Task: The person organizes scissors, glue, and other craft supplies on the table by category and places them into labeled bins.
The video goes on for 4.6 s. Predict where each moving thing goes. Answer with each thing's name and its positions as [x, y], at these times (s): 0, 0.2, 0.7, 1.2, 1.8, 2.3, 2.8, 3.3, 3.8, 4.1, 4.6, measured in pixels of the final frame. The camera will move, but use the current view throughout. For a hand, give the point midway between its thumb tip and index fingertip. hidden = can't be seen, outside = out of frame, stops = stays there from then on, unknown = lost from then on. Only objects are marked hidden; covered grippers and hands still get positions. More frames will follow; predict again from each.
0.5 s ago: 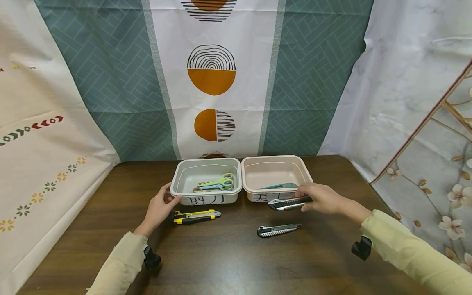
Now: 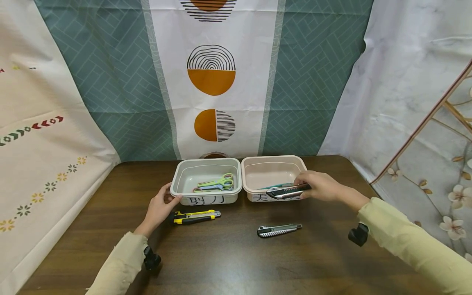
black utility knife: [289, 192] [289, 187] [287, 179] [283, 177] [279, 177] [274, 179] stops
right hand: [296, 194] [297, 190] [294, 182] [289, 178] [286, 177] [280, 181] [276, 182] [277, 182] [275, 181] [276, 182] [275, 176]

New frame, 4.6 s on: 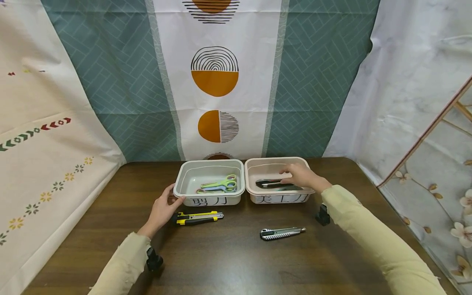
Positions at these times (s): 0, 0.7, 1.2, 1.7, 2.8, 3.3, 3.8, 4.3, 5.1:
silver utility knife with ribbed grip: [282, 233] [282, 233] [282, 233] [281, 234] [281, 234] [279, 227] [279, 207] [278, 193] [283, 175]
right hand: [278, 178] [270, 196] [272, 222] [273, 240] [283, 237] [281, 228] [280, 208] [280, 193] [286, 175]

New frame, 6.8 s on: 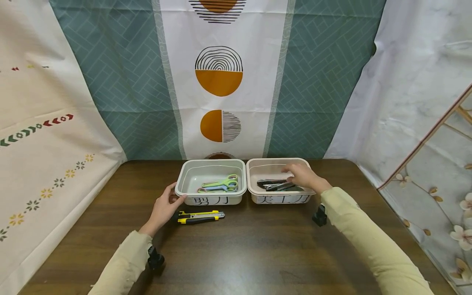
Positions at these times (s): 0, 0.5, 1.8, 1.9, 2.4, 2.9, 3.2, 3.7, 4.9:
yellow and black utility knife: [201, 217] [201, 217] [201, 217] [201, 217] [201, 217] [201, 217] [201, 217] [200, 217] [208, 224]
right hand: [283, 176] [274, 179] [223, 215] [220, 218] [210, 224] [201, 224] [200, 223] [203, 217] [217, 222]

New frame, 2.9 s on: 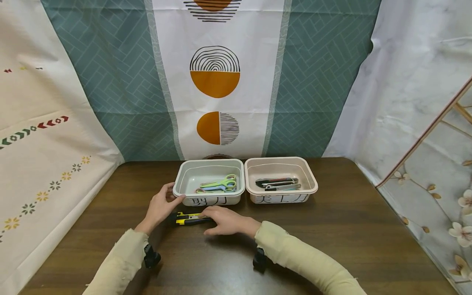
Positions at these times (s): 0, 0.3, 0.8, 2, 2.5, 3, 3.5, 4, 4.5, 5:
yellow and black utility knife: [198, 218] [198, 218] [198, 218] [206, 225] [216, 230] [230, 224] [251, 204] [270, 185] [281, 175] [285, 175]
right hand: [198, 226] [198, 225] [201, 219] [215, 223] [227, 226] [242, 220] [263, 201] [281, 182] [291, 174] [295, 173]

